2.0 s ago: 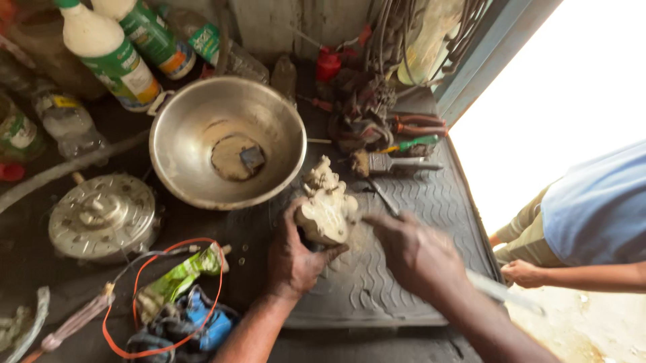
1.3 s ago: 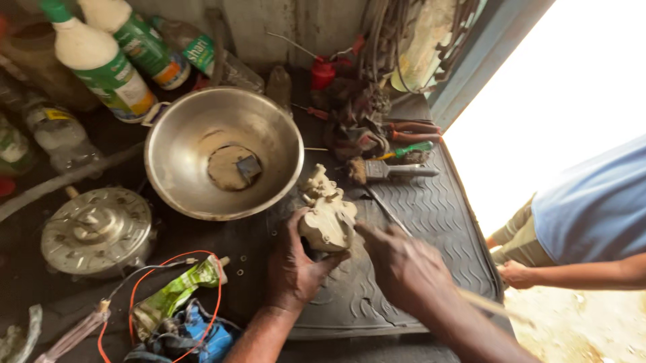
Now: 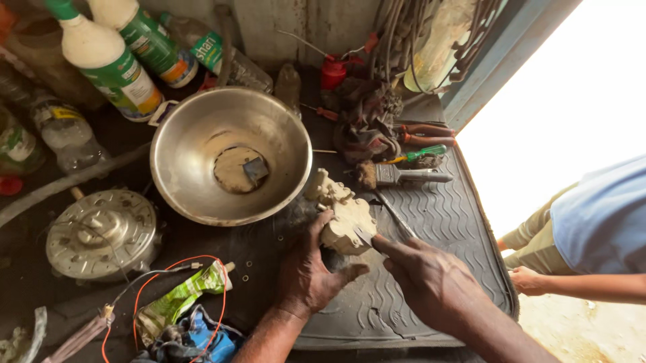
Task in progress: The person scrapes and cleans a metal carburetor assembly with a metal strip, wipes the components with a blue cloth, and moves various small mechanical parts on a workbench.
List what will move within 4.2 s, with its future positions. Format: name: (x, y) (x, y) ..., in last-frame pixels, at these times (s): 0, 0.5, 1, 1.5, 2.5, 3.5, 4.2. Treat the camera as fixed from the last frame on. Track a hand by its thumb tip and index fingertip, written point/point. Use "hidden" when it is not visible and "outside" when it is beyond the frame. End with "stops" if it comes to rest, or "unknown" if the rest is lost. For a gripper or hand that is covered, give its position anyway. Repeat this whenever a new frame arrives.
flat metal strip: (363, 237) (364, 244) (369, 249) (364, 220) (359, 228) (361, 213) (358, 207)
left hand: (364, 266)/(328, 212) (364, 259)/(330, 202) (366, 254)/(329, 203) stops
right hand: (385, 260)/(375, 231) (392, 274)/(382, 245) (390, 280)/(377, 247) (389, 244)/(377, 224) (393, 241)/(369, 220) (391, 231)/(367, 213) (396, 230)/(375, 212)

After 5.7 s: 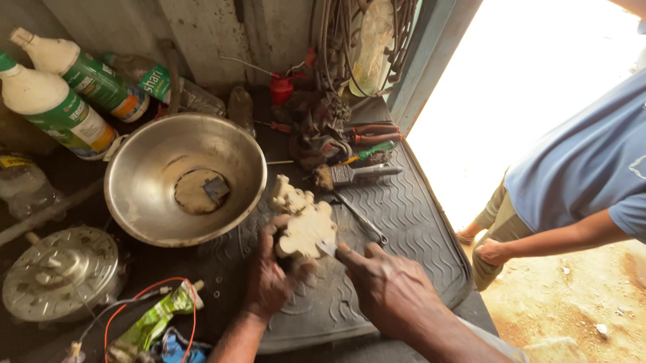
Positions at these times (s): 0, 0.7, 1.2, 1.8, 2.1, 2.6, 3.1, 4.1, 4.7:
metal carburetor assembly: (306, 224) (392, 237) (446, 241) (463, 243) (462, 239) (521, 212) (574, 209) (562, 217) (537, 221)
flat metal strip: (327, 248) (425, 250) (515, 238) (525, 249) (529, 254) (536, 213) (585, 219) (584, 226) (559, 228)
left hand: (318, 269)/(290, 222) (387, 257)/(376, 207) (441, 245)/(432, 221) (454, 250)/(438, 232) (458, 242)/(447, 225) (515, 210)/(505, 195) (570, 206)/(558, 194) (550, 206)/(555, 201) (527, 216)/(527, 206)
right hand: (360, 280)/(337, 241) (452, 281)/(435, 246) (538, 273)/(524, 247) (542, 281)/(519, 263) (560, 277)/(538, 254) (574, 233)/(549, 213) (624, 236)/(593, 219) (610, 247)/(591, 233) (585, 246)/(564, 235)

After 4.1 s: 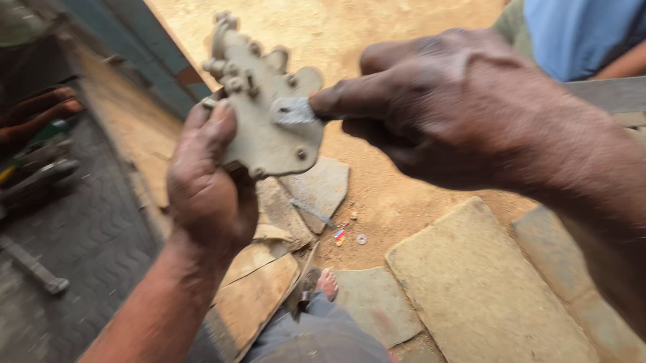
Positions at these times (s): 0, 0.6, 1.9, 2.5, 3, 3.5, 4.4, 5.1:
metal carburetor assembly: (268, 111) (271, 127) (282, 147) (287, 152) (288, 151) (296, 167) (287, 166) (54, 301)
flat metal strip: (297, 112) (292, 126) (304, 170) (332, 167) (326, 170) (321, 163) (312, 172) (69, 338)
left hand: (219, 107)/(241, 87) (239, 132)/(250, 108) (252, 158)/(251, 130) (259, 159)/(256, 133) (266, 155)/(265, 130) (270, 166)/(278, 142) (261, 168)/(264, 148) outside/(26, 267)
right hand: (348, 132)/(329, 114) (332, 141)/(319, 129) (339, 199)/(310, 158) (356, 194)/(342, 167) (353, 197)/(335, 169) (344, 191)/(338, 157) (330, 192)/(324, 167) outside/(92, 321)

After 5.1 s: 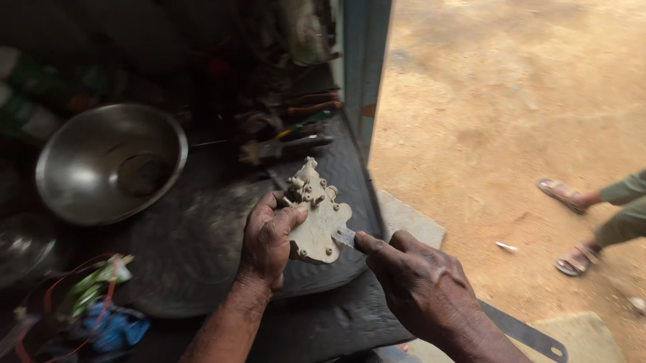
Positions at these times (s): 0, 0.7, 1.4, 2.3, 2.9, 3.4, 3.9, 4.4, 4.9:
metal carburetor assembly: (317, 219) (228, 243) (232, 247) (227, 244) (231, 246) (227, 243) (216, 246) (215, 243) (222, 239)
flat metal strip: (345, 237) (234, 263) (223, 273) (188, 269) (207, 250) (176, 254) (216, 244) (238, 256) (263, 228)
left hand: (298, 210)/(303, 195) (212, 228)/(221, 227) (206, 226)/(218, 235) (192, 215)/(216, 236) (190, 226)/(212, 244) (186, 235)/(212, 233) (186, 238)/(206, 227) (183, 235)/(205, 226) (194, 238)/(205, 227)
right hand: (375, 264)/(356, 234) (258, 283)/(246, 261) (254, 282)/(229, 268) (222, 284)/(195, 264) (228, 267)/(211, 241) (203, 273)/(175, 246) (236, 265)/(228, 243) (273, 266)/(243, 243) (311, 259)/(294, 235)

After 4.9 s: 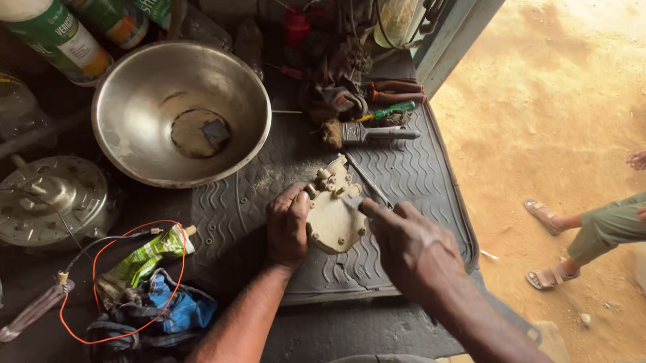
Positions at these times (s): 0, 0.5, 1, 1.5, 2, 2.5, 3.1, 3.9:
metal carburetor assembly: (335, 210) (335, 209) (336, 209) (336, 209) (343, 209) (333, 211) (337, 223) (355, 258)
flat metal strip: (353, 203) (354, 231) (364, 225) (364, 223) (402, 219) (396, 225) (396, 240) (397, 258)
left hand: (308, 203)/(313, 192) (301, 195)/(314, 191) (309, 194)/(310, 182) (305, 206)/(309, 192) (302, 198)/(314, 189) (303, 202)/(315, 194) (301, 212)/(319, 205) (331, 240)/(338, 231)
right hand: (409, 246)/(385, 217) (383, 266)/(365, 235) (395, 250)/(385, 222) (388, 253)/(381, 227) (422, 245)/(414, 220) (412, 253)/(409, 224) (421, 271)/(414, 241) (416, 288)/(409, 258)

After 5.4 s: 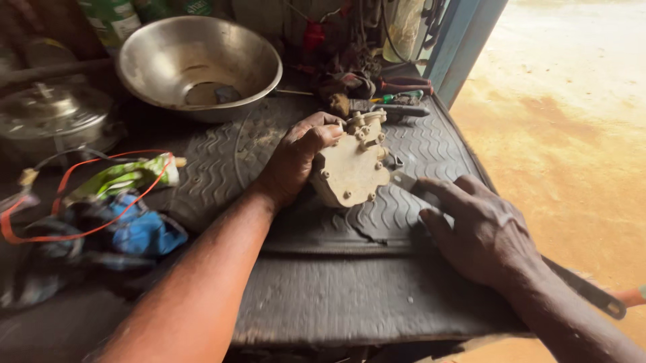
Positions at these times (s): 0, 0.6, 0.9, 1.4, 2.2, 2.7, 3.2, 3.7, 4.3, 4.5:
metal carburetor assembly: (352, 162) (358, 162) (353, 160) (359, 161) (357, 165) (360, 168) (359, 167) (359, 167) (348, 156) (347, 147)
flat metal strip: (406, 183) (400, 189) (397, 187) (402, 190) (400, 196) (395, 185) (385, 192) (379, 182) (368, 164) (364, 175)
left hand: (337, 131)/(346, 136) (342, 138)/(353, 135) (339, 138)/(353, 134) (338, 136)/(351, 135) (327, 126)/(337, 135) (340, 131)/(339, 150) (337, 127)/(334, 149) (338, 131)/(337, 149) (318, 124)/(326, 141) (325, 116)/(332, 133)
right hand: (423, 211)/(421, 180) (421, 213)/(407, 188) (421, 216)/(408, 187) (427, 217)/(412, 192) (439, 220)/(415, 187) (404, 198)/(400, 184) (393, 205)/(392, 191) (388, 193)/(387, 181) (376, 178)/(372, 165) (378, 190)/(374, 169)

